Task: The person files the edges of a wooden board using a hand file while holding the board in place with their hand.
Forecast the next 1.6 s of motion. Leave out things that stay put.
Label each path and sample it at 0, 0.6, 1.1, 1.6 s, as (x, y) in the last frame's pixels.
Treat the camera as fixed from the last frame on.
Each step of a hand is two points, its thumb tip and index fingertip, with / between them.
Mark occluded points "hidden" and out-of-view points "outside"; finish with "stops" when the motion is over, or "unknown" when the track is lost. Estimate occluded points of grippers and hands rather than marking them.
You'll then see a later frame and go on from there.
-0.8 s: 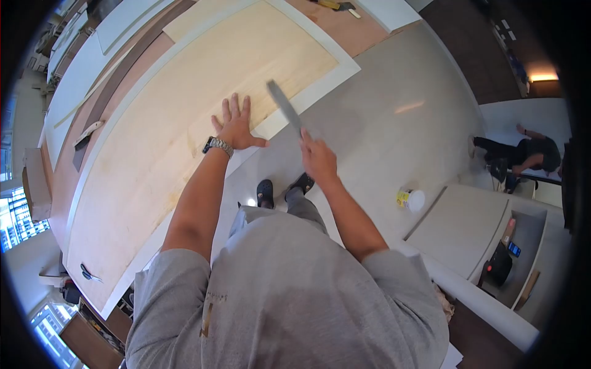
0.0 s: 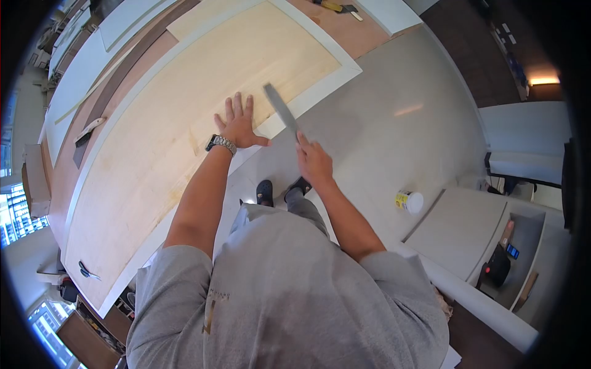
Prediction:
flat metal hand file: (283, 111) (279, 110) (291, 96) (302, 86)
right hand: (298, 149)/(299, 134) (295, 149)/(295, 136) (303, 131)/(304, 119) (312, 118)/(314, 106)

